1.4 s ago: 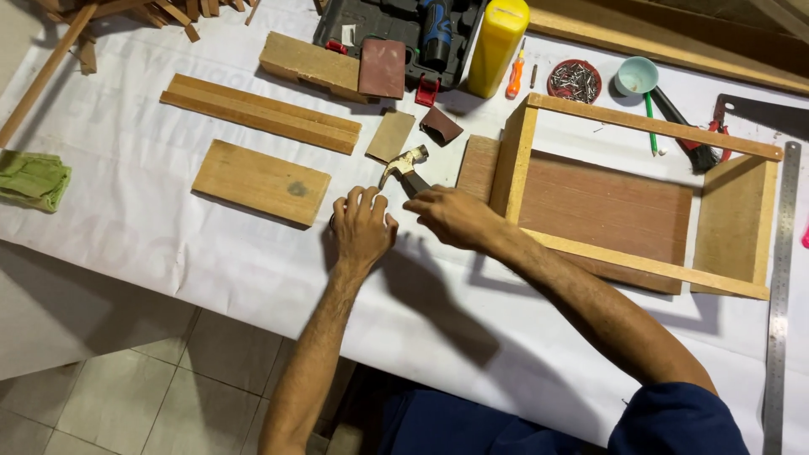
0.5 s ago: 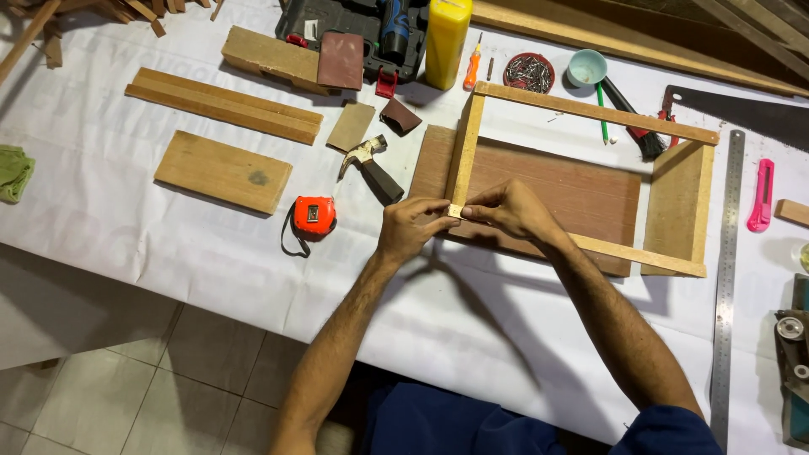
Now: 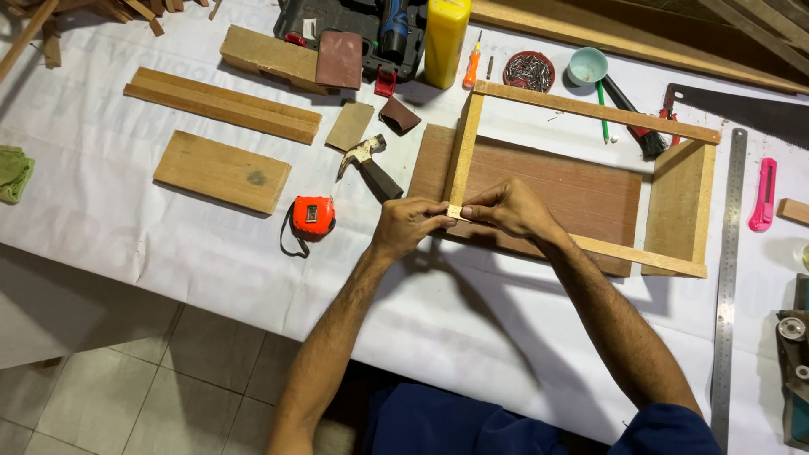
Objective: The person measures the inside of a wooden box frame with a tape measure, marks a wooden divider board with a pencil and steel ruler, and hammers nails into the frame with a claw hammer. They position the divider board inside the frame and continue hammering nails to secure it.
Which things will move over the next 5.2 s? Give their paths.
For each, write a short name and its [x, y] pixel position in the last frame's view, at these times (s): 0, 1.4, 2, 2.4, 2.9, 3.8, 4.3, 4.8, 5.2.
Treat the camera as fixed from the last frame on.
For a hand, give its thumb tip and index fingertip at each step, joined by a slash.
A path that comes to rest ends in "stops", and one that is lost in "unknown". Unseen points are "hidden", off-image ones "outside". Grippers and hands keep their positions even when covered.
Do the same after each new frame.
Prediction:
claw hammer with black handle: [372, 171] [372, 171] [372, 171] [372, 171] [372, 171] [381, 155] [395, 139] [494, 157] [487, 164]
small metal nail: hidden hidden hidden hidden [564, 50] hidden hidden hidden [445, 190]
left hand: [449, 220]/[446, 209] [535, 73]/[537, 71] [514, 88]/[512, 81] [522, 78]/[524, 71] [558, 52]/[559, 46] [367, 167]/[366, 162] [381, 168]/[383, 164] [443, 194]/[444, 188] [443, 193]/[445, 185]
right hand: [467, 213]/[465, 208] [559, 83]/[553, 75] [539, 88]/[540, 87] [547, 75]/[543, 73] [563, 57]/[563, 65] [379, 182]/[390, 155] [389, 150]/[407, 127] [466, 186]/[488, 164] [461, 194]/[483, 162]

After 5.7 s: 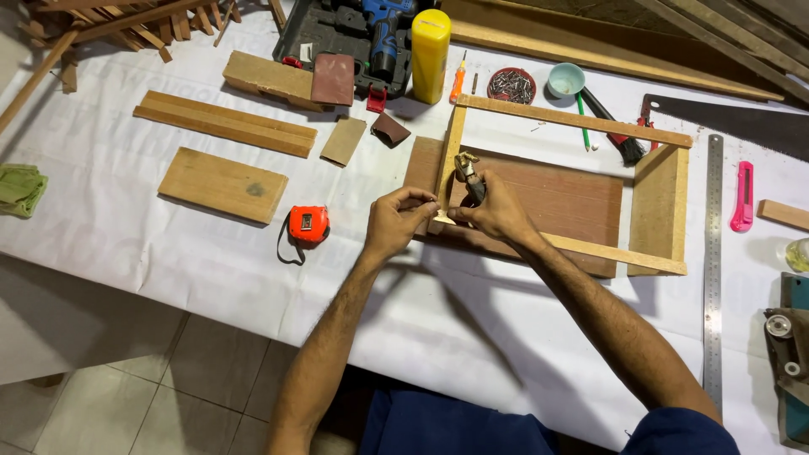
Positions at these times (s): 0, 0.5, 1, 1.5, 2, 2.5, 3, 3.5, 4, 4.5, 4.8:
claw hammer with black handle: [471, 182] [471, 181] [472, 180] [472, 180] [473, 178] [474, 180] [470, 207] [468, 208] [477, 206] [475, 203] [483, 203]
left hand: [433, 206]/[433, 201] [439, 227]/[443, 216] [437, 219]/[443, 216] [434, 205]/[436, 201] [436, 207]/[439, 204] [437, 212]/[439, 207] [433, 214]/[438, 207] [435, 215]/[440, 208] [435, 223]/[437, 210] stops
right hand: [447, 215]/[473, 190] [448, 214]/[473, 190] [449, 212]/[473, 186] [448, 213]/[474, 182] [449, 211]/[474, 181] [459, 199]/[476, 192] [461, 219]/[470, 213] [463, 221]/[466, 205] [470, 218]/[478, 223] [466, 217]/[472, 207] [472, 215]/[477, 213]

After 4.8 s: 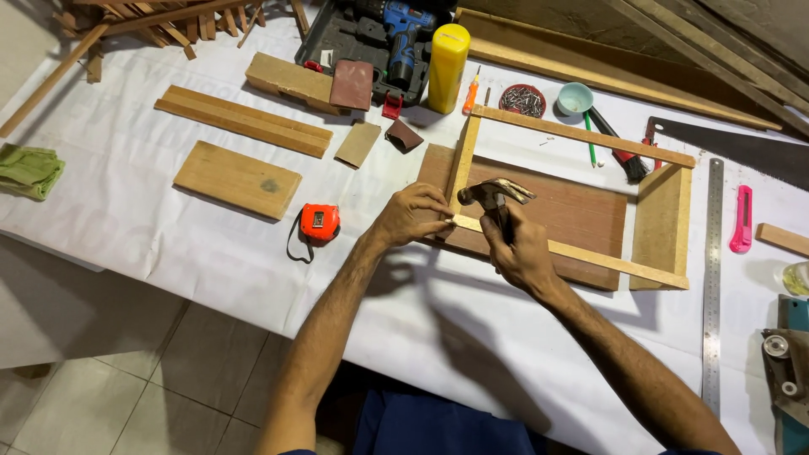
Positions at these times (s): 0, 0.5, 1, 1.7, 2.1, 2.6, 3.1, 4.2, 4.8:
claw hammer with black handle: [497, 209] [489, 211] [497, 205] [490, 207] [485, 208] [471, 214] [485, 208] [471, 211] [525, 188]
left hand: [445, 226]/[448, 213] [451, 226]/[448, 214] [451, 224]/[436, 199] [449, 223]/[436, 199] [446, 225]/[434, 203] [444, 224]/[433, 204] [444, 225]/[433, 205] [446, 225]/[434, 207] [474, 169]/[449, 139]
right hand: [484, 220]/[489, 220] [484, 227]/[488, 229] [487, 220]/[485, 225] [481, 222]/[484, 213] [475, 222]/[479, 216] [471, 227]/[476, 222] [476, 220]/[480, 217] [469, 223]/[474, 222] [527, 197]/[542, 190]

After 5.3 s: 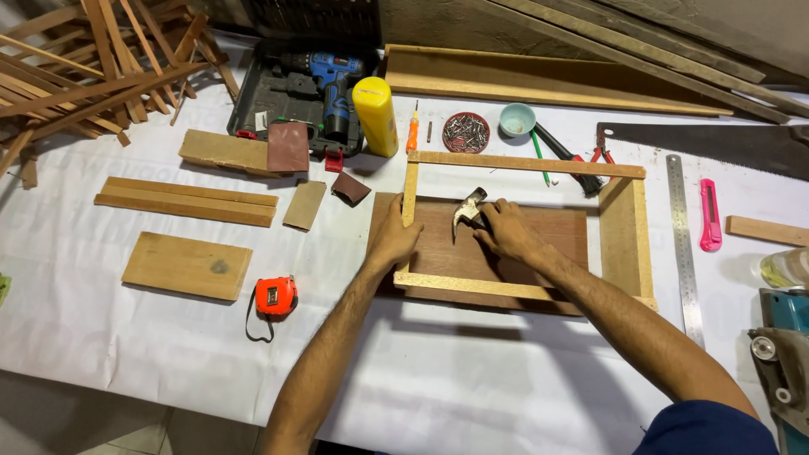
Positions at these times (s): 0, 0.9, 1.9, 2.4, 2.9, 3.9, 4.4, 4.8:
claw hammer with black handle: [478, 217] [494, 231] stops
wooden box frame: [522, 229] [497, 232] [492, 240] [496, 241] [503, 249] stops
short wide wooden board with a dark knot: [187, 267] [187, 267] [187, 267] [187, 267] [187, 267] [202, 263] [221, 265] [232, 267]
left hand: [421, 226]/[401, 193] [387, 224]/[379, 196] [385, 222]/[378, 206] [391, 224]/[379, 210] [326, 244]/[316, 225] [200, 267]/[174, 263] [213, 250]/[177, 248] [237, 251]/[183, 258]
right hand: [476, 235]/[483, 211] [613, 237]/[636, 234] [594, 251]/[600, 255] [598, 250]/[609, 249] [423, 234]/[424, 188] [248, 296]/[242, 241] [261, 280]/[270, 250] [268, 297]/[273, 252]

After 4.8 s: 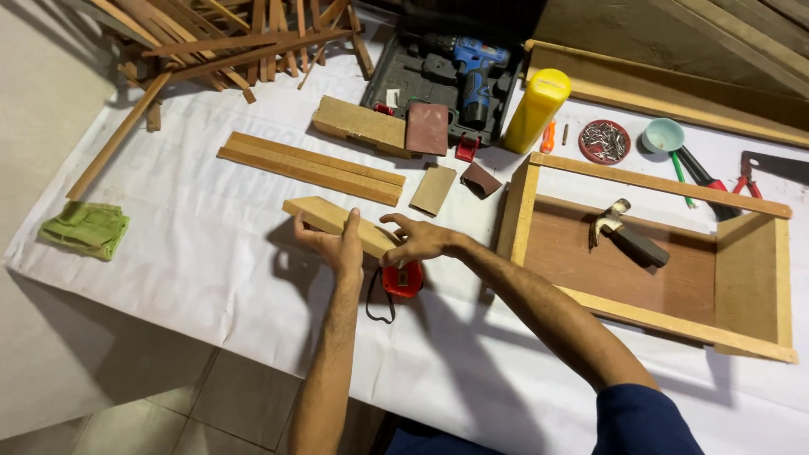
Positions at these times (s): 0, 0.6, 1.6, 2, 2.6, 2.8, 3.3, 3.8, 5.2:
orange tape measure: [403, 278] [403, 278] [423, 225] [540, 209] [632, 168] [627, 168] [688, 187] [677, 196] [695, 248]
short wide wooden board with a dark knot: [344, 227] [365, 216] [370, 206] stops
left hand: [357, 211]/[302, 211] [384, 247]/[342, 230] [447, 236]/[411, 206] [504, 193]/[509, 188] [527, 143]/[515, 150] [522, 143]/[510, 149] [526, 149]/[515, 148] [609, 174]/[612, 156] [625, 229]/[621, 219]
right hand: [387, 262]/[384, 219] [410, 261]/[397, 207] [425, 246]/[418, 208] [522, 229]/[524, 194] [611, 177]/[599, 162] [607, 179]/[595, 165] [660, 212]/[657, 171] [647, 217]/[654, 175] [669, 263]/[652, 232]

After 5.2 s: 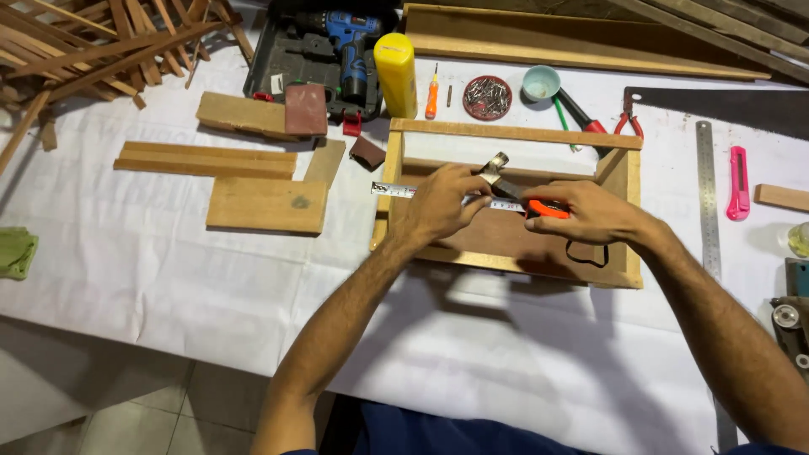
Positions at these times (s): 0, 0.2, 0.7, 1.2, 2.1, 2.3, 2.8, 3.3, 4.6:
orange tape measure: [547, 210] [541, 232] [533, 247] [541, 207] [537, 95] [534, 99] [536, 101] [515, 230] [558, 272]
green pencil: [564, 123] [564, 123] [564, 123] [564, 123] [564, 123] [562, 125] [611, 45] [504, 193] [538, 230]
left hand: [489, 200]/[485, 191] [484, 226]/[478, 219] [480, 238]/[475, 232] [514, 207]/[523, 190] [510, 98]/[514, 93] [508, 101]/[511, 97] [506, 104]/[512, 97] [482, 216]/[492, 198] [452, 238]/[446, 231]
right hand: [531, 228]/[524, 197] [523, 252]/[524, 226] [515, 269]/[516, 236] [529, 221]/[526, 185] [541, 136]/[549, 120] [556, 133]/[543, 114] [601, 82]/[606, 83] [483, 228]/[490, 204] [534, 244]/[558, 243]

